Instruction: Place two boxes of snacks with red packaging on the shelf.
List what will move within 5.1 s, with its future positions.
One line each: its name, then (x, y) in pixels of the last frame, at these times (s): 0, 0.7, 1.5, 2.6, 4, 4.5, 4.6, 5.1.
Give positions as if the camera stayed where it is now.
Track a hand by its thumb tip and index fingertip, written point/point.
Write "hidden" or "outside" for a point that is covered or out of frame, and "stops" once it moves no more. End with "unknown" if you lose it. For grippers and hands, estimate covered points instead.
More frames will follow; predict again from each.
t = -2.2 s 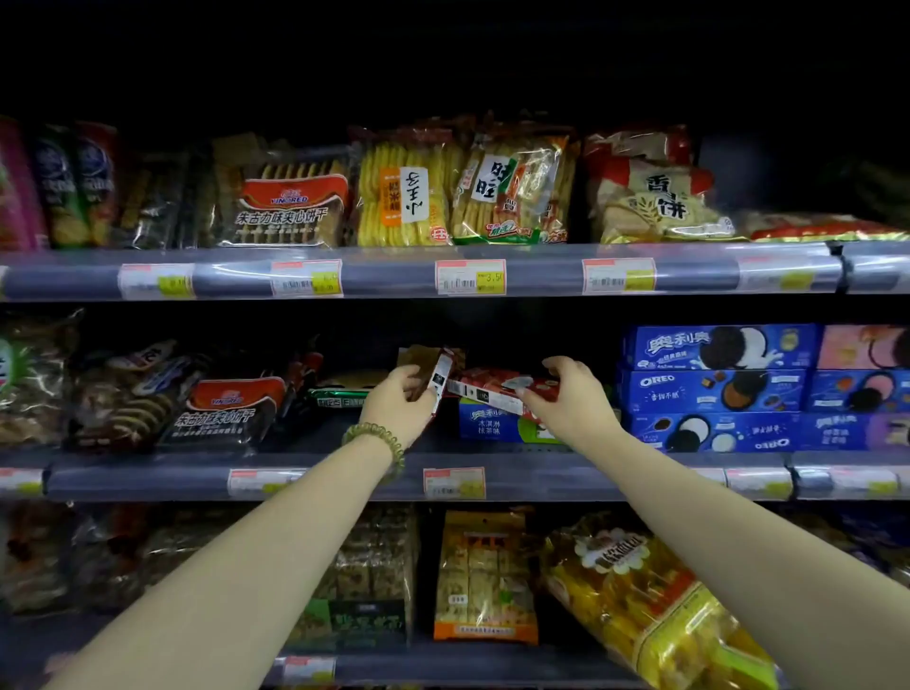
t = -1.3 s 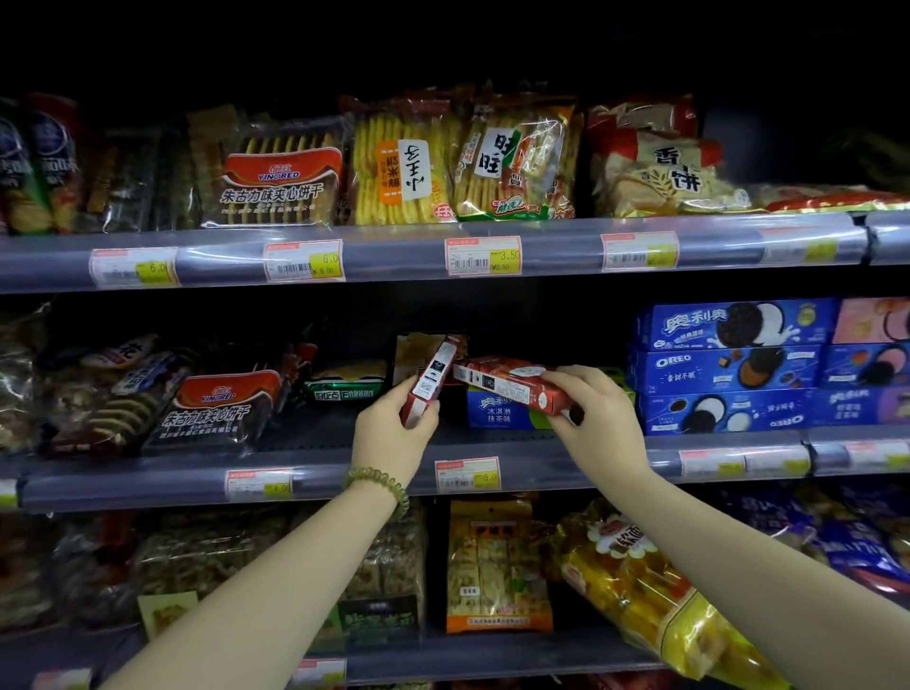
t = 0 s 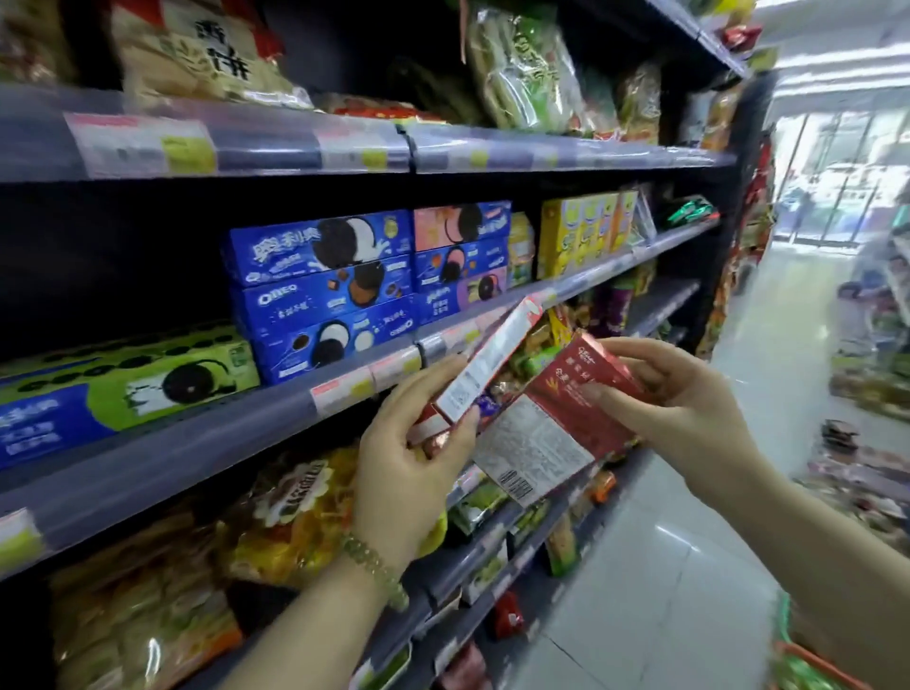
red Pejoy snack box: (478, 370) (682, 310) (730, 256) (717, 206) (668, 198) (665, 203) (664, 205) (679, 200)
red Pejoy snack box: (557, 420) (781, 358) (779, 281) (742, 220) (678, 204) (674, 204) (678, 202) (685, 202)
left hand: (473, 414)/(468, 361) (690, 358)/(700, 312) (722, 269)/(724, 254) (714, 209)/(712, 204) (665, 187)/(663, 183) (663, 181)/(656, 179) (668, 180)/(651, 180) (686, 185)/(665, 180)
right hand: (585, 392)/(588, 350) (796, 311)/(802, 306) (789, 249)/(791, 252) (744, 199)/(741, 199) (679, 182)/(676, 184) (677, 185)/(669, 186) (682, 180)/(671, 185) (685, 186)/(678, 182)

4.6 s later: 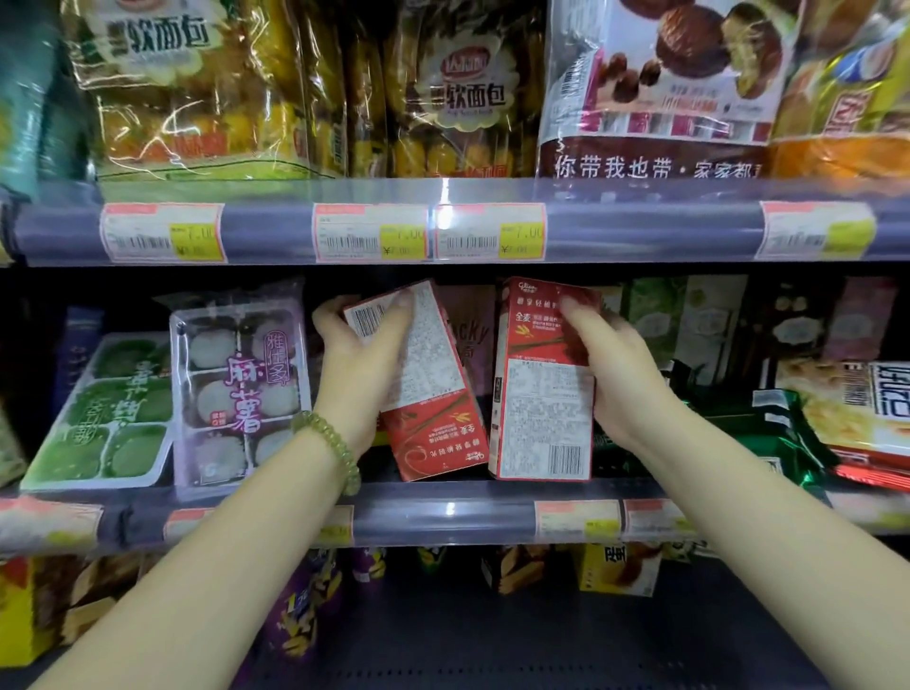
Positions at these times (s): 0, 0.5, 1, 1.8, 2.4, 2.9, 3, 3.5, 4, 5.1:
red Pejoy snack box: (421, 381) (427, 381) (439, 398) (433, 393) (425, 375) (436, 363) (433, 352) hidden hidden hidden
red Pejoy snack box: (546, 381) (547, 393) (518, 394) (531, 394) (534, 378) (491, 376) (483, 386) (486, 383) (491, 361) (536, 341)
white Pocky box: (591, 326) (591, 326) (591, 326) (591, 326) (591, 326) (591, 326) (591, 326) (591, 326) (591, 326) (603, 348)
left hand: (404, 296)/(358, 289) (468, 331)/(372, 295) (421, 333)/(406, 269) (462, 360)/(404, 263) (409, 339)/(388, 297) (452, 328)/(439, 306) (481, 340)/(448, 307) (488, 373)/(449, 278) (484, 363)/(446, 269) (529, 342)/(502, 265)
right hand: (549, 303)/(551, 313) (493, 334)/(574, 306) (521, 332)/(547, 270) (501, 363)/(530, 293) (553, 344)/(550, 325) (509, 341)/(509, 321) (503, 354)/(508, 319) (503, 361)/(529, 287) (509, 356)/(527, 266) (556, 349)/(555, 263)

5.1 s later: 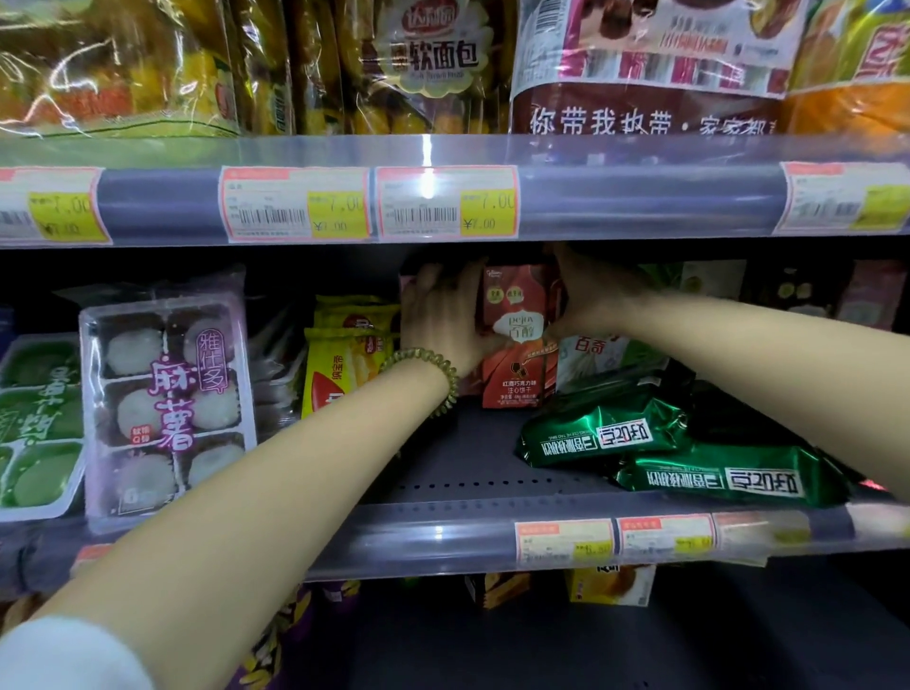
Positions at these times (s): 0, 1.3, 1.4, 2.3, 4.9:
red Pejoy snack box: (518, 336) (501, 337) (499, 337) (499, 338) hidden
left hand: (510, 337)/(479, 251) (494, 323)/(473, 260) (492, 322)/(467, 261) (494, 346)/(490, 255) unknown
right hand: (540, 345)/(538, 248) (530, 332)/(527, 255) (528, 331)/(526, 256) (538, 324)/(523, 265) (582, 299)/(568, 266)

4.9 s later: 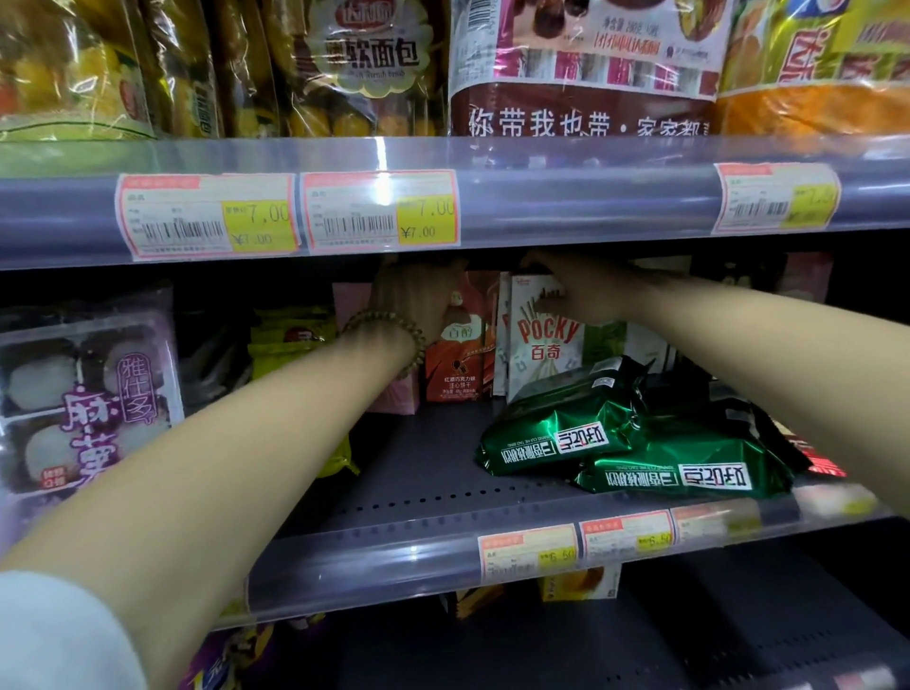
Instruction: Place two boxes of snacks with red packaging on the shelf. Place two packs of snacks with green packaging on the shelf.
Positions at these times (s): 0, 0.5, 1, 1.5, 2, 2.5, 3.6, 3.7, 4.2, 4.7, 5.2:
green walnut biscuit pack: (562, 424) (562, 424) (562, 424) (562, 424) (598, 406) (565, 382) outside outside hidden hidden hidden
green walnut biscuit pack: (690, 455) (690, 455) (690, 455) (690, 455) (690, 455) (664, 442) outside outside hidden hidden hidden
white Pocky box: (546, 336) (544, 335) (532, 337) (528, 331) (528, 331) (528, 331) (528, 331) hidden hidden hidden hidden
right hand: (537, 301)/(522, 268) (539, 330)/(515, 263) (531, 332)/(511, 251) (630, 387)/(619, 352) (724, 536)/(683, 419) (700, 489)/(690, 403) outside/(340, 637) outside unknown

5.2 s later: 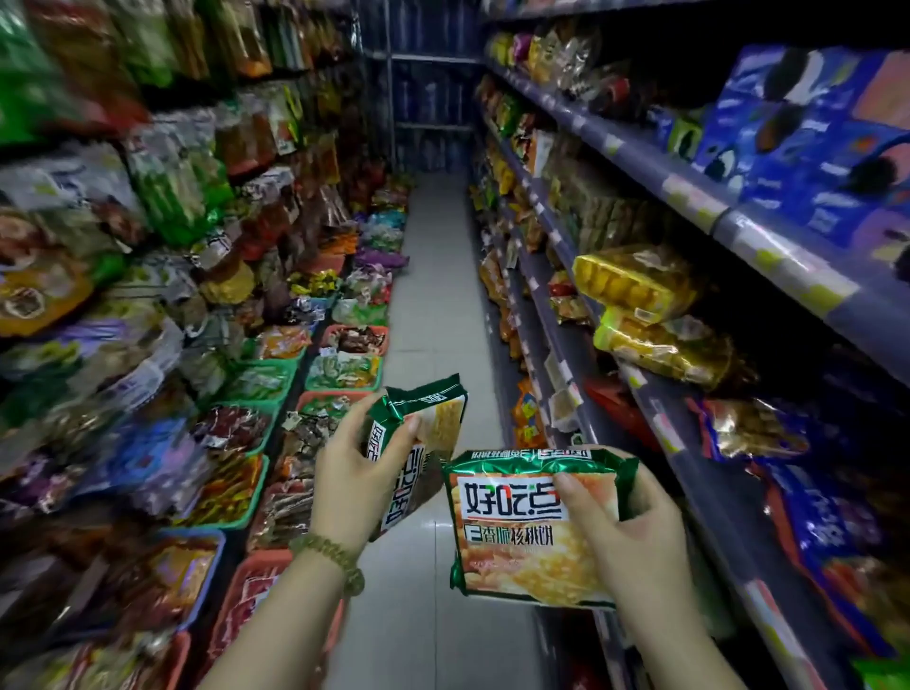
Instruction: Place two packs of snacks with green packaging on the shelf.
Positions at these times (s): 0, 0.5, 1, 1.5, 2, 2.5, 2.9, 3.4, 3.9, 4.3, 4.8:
green walnut biscuit pack: (415, 452) (384, 287) (439, 213) (513, 162) (548, 88) (599, 54) (624, 74) (629, 59) (630, 57) (611, 68) (633, 55)
green walnut biscuit pack: (537, 526) (459, 305) (493, 226) (542, 183) (550, 93) (600, 67) (622, 77) (616, 80) (613, 78) (609, 74) (623, 85)
left hand: (413, 420)/(398, 396) (383, 260)/(368, 241) (441, 194)/(432, 178) (514, 150)/(515, 141) (550, 71)/(561, 70) (606, 36)/(606, 45) (636, 47)/(653, 54) (639, 37)/(660, 44) (636, 49)/(667, 36) (639, 44)/(644, 54) (629, 75)/(659, 51)
right hand: (553, 486)/(564, 471) (475, 282)/(480, 274) (505, 208)/(510, 205) (558, 171)/(564, 172) (565, 78)/(580, 84) (621, 46)/(630, 51) (647, 55)/(655, 59) (635, 60)/(654, 66) (632, 62)/(650, 64) (628, 59)/(644, 58) (650, 57)/(671, 60)

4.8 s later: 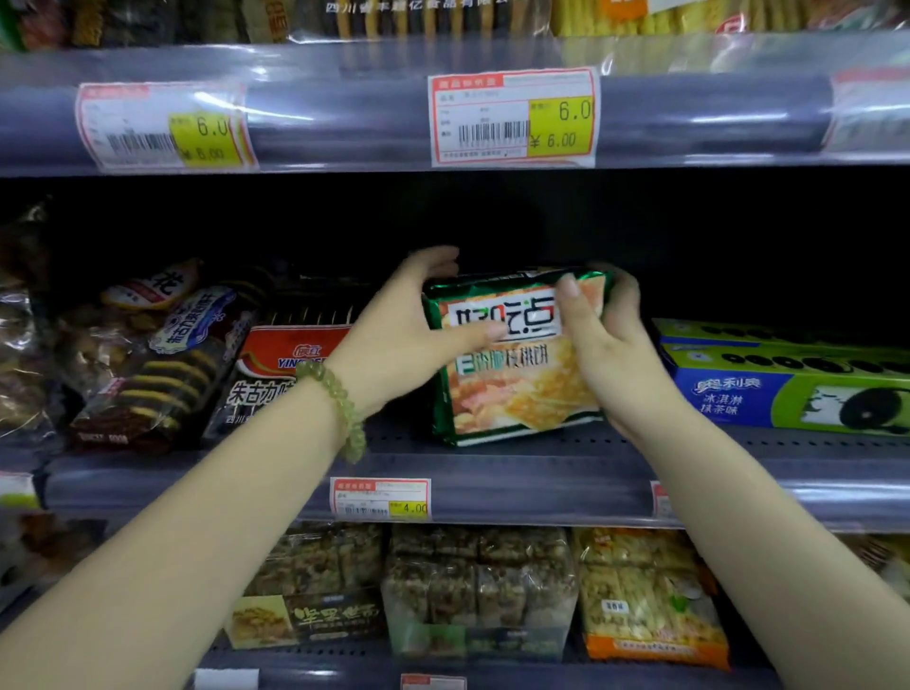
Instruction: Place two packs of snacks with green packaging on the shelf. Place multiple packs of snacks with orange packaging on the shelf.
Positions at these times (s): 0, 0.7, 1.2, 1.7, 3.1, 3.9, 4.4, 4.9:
green walnut biscuit pack: (476, 280) (490, 275) (492, 279) (496, 278) (466, 285) hidden hidden hidden
green walnut biscuit pack: (519, 356) (480, 347) (477, 371) (473, 357) (455, 357) hidden hidden hidden
left hand: (509, 328)/(461, 247) (479, 316)/(471, 266) (466, 300)/(457, 293) (471, 281)/(468, 267) (663, 427)/(698, 382) outside outside outside
right hand: (557, 274)/(581, 264) (498, 346)/(530, 290) (498, 345)/(516, 310) (505, 345)/(543, 309) (734, 429)/(725, 398) unknown

